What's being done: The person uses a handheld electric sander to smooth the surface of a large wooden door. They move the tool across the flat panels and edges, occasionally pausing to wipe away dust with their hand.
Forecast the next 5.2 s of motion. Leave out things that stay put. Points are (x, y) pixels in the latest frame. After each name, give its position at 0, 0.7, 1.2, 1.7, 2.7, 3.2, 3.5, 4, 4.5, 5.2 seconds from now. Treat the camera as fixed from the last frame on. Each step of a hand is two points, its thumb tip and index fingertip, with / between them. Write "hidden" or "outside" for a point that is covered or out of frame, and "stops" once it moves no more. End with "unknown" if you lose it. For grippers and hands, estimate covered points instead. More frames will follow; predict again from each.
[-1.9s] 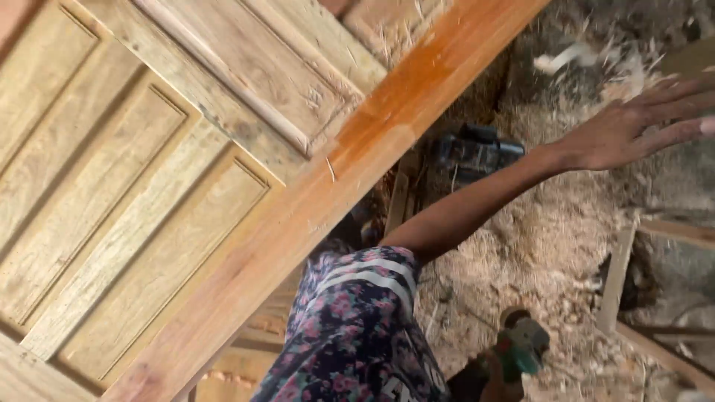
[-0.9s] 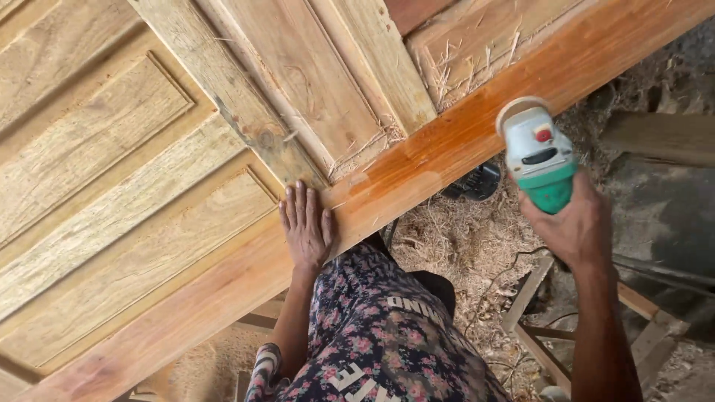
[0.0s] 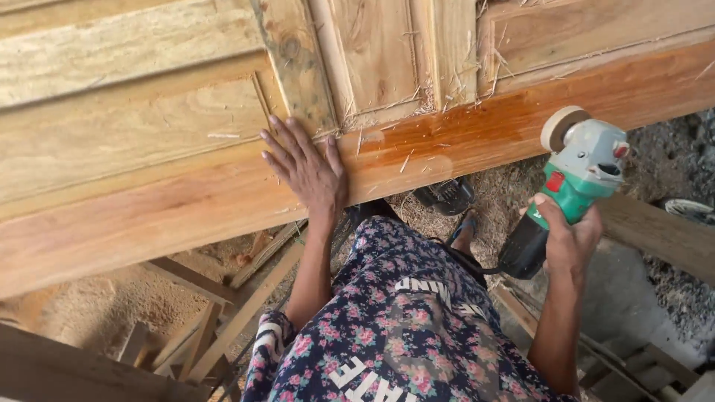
green and grey electric disc sander: (573, 188) (541, 212) (428, 222) (407, 224) (493, 202) (544, 191) (575, 184) (600, 166) (516, 182) (423, 198)
left hand: (333, 138)/(287, 120) (363, 224)/(350, 200) (414, 265)/(396, 243) (414, 242)/(397, 225) (510, 217)/(483, 207) (567, 201)/(534, 198) (601, 192)/(565, 194) (621, 177)/(582, 180) (532, 197)/(504, 198) (433, 214)/(416, 206)
right hand: (537, 196)/(550, 192) (518, 226)/(535, 211) (418, 243)/(433, 215) (406, 246)/(411, 214) (482, 224)/(495, 195) (525, 208)/(541, 187) (549, 199)/(568, 183) (567, 177)/(585, 173) (493, 197)/(510, 183) (414, 223)/(428, 192)

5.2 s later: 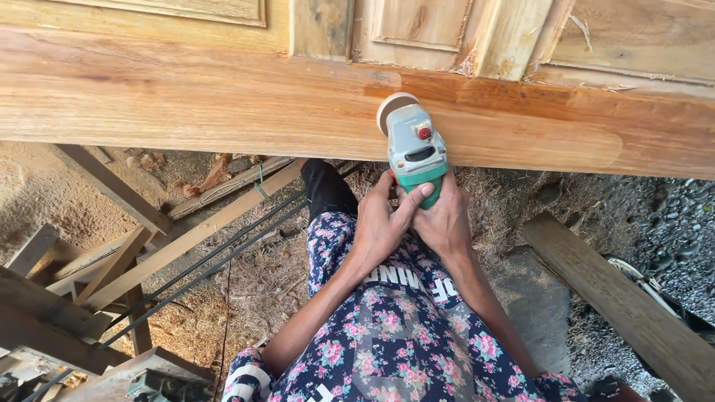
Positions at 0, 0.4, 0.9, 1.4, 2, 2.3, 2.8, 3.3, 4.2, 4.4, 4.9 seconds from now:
green and grey electric disc sander: (419, 168) (345, 148) (428, 150) (504, 154) (577, 162) (612, 162) (669, 171) (603, 173) (373, 145) (411, 165) (524, 181)
left hand: (427, 189)/(407, 175) (358, 167)/(350, 153) (439, 167)/(419, 159) (524, 170)/(490, 163) (606, 175)/(557, 172) (643, 177)/(589, 174) (710, 183)/(647, 178) (634, 192)/(579, 187) (391, 166)/(384, 155) (428, 183)/(416, 172) (546, 205)/(510, 195)
right hand: (398, 193)/(426, 163) (349, 182)/(365, 140) (413, 179)/(435, 145) (478, 175)/(504, 154) (543, 178)/(569, 161) (573, 176)/(598, 165) (623, 173)/(637, 175) (563, 181)/(581, 176) (382, 175)/(396, 145) (410, 193)/(426, 160) (510, 205)/(528, 178)

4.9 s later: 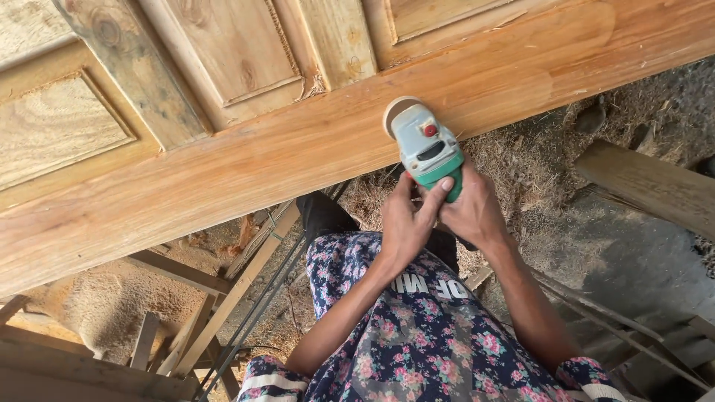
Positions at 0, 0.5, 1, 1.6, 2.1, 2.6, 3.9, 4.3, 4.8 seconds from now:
green and grey electric disc sander: (433, 163) (531, 138) (668, 152) outside outside outside hidden (688, 49) (642, 67)
left hand: (450, 184)/(431, 180) (552, 156)/(516, 159) (490, 137)/(486, 96) (454, 167)/(457, 97) (457, 165)/(462, 92) (454, 168)/(458, 96) (694, 158)/(681, 156) (714, 101)/(642, 91) (678, 79)/(623, 83)
right hand: (433, 191)/(441, 157) (523, 159)/(531, 144) (633, 159)/(645, 150) outside outside outside unknown

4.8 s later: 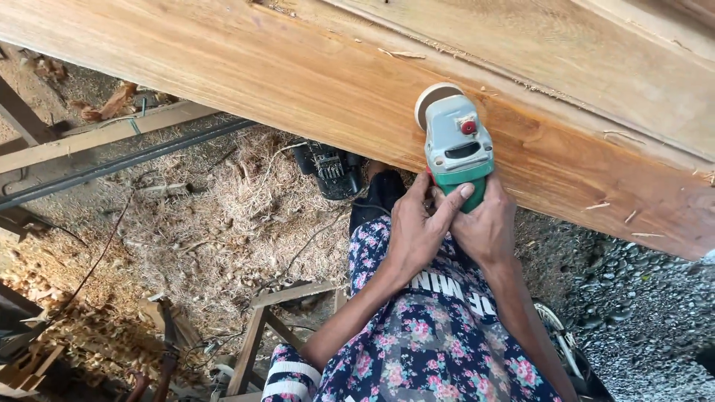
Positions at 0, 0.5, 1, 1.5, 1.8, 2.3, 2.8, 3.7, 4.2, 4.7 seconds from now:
green and grey electric disc sander: (461, 168) (494, 179) (562, 200) (620, 226) (659, 235) outside outside (608, 222) (663, 240) outside
left hand: (467, 190)/(446, 173) (504, 202)/(477, 186) (581, 222)/(545, 202) (649, 249)/(605, 229) (684, 262)/(636, 240) outside/(706, 260) outside (646, 255)/(610, 229) (690, 265)/(652, 241) outside/(706, 261)
right hand: (433, 188)/(468, 167) (464, 201)/(497, 179) (526, 213)/(556, 206) (585, 234)/(607, 228) (629, 245)/(645, 241) (684, 255)/(705, 254) (712, 262)/outside (585, 244)/(602, 219) (645, 260)/(658, 240) (689, 265)/(710, 259)

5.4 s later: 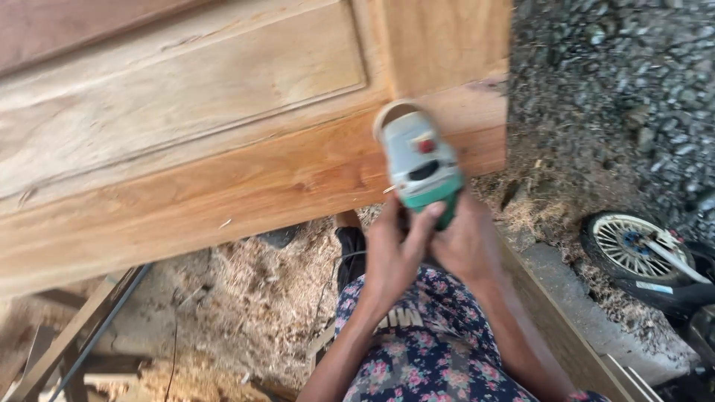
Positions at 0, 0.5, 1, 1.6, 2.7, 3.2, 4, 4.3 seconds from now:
green and grey electric disc sander: (427, 185) (505, 169) (429, 196) (257, 230) (209, 257) (310, 237) (463, 206) (504, 199)
left hand: (445, 206)/(423, 194) (523, 193)/(482, 180) (424, 222)/(408, 213) (234, 266)/(254, 244) (213, 279)/(223, 256) (313, 255)/(311, 230) (472, 228)/(447, 212) (513, 224)/(478, 205)
right hand: (419, 209)/(436, 183) (469, 193)/(497, 173) (404, 207)/(438, 195) (255, 244)/(283, 225) (223, 285)/(229, 240) (316, 262)/(325, 220) (439, 228)/(462, 205) (469, 213)/(498, 196)

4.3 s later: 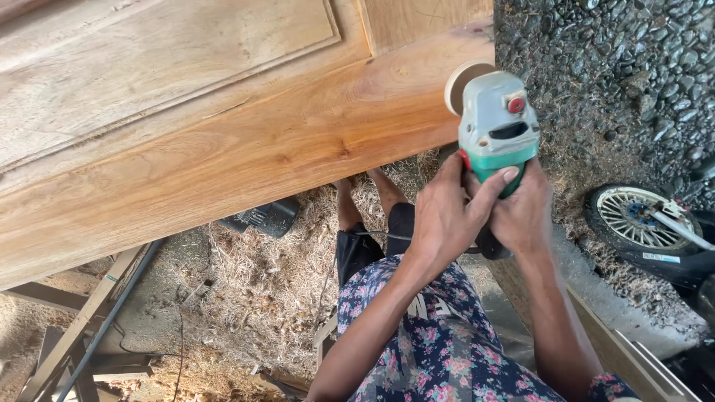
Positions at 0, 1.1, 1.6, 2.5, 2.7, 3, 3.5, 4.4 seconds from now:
green and grey electric disc sander: (499, 154) (246, 238) (139, 259) (140, 282) (179, 272) (241, 256) (352, 218) (505, 173)
left hand: (509, 176)/(473, 165) (219, 280)/(244, 254) (115, 302)/(151, 271) (142, 307)/(157, 276) (176, 303)/(192, 271) (233, 286)/(241, 258) (358, 247)/(353, 226) (521, 200)/(484, 189)
right hand: (464, 174)/(493, 154) (245, 246)/(273, 228) (145, 280)/(168, 248) (137, 307)/(152, 276) (178, 301)/(194, 265) (234, 280)/(257, 246) (348, 246)/(361, 212) (470, 191)/(502, 172)

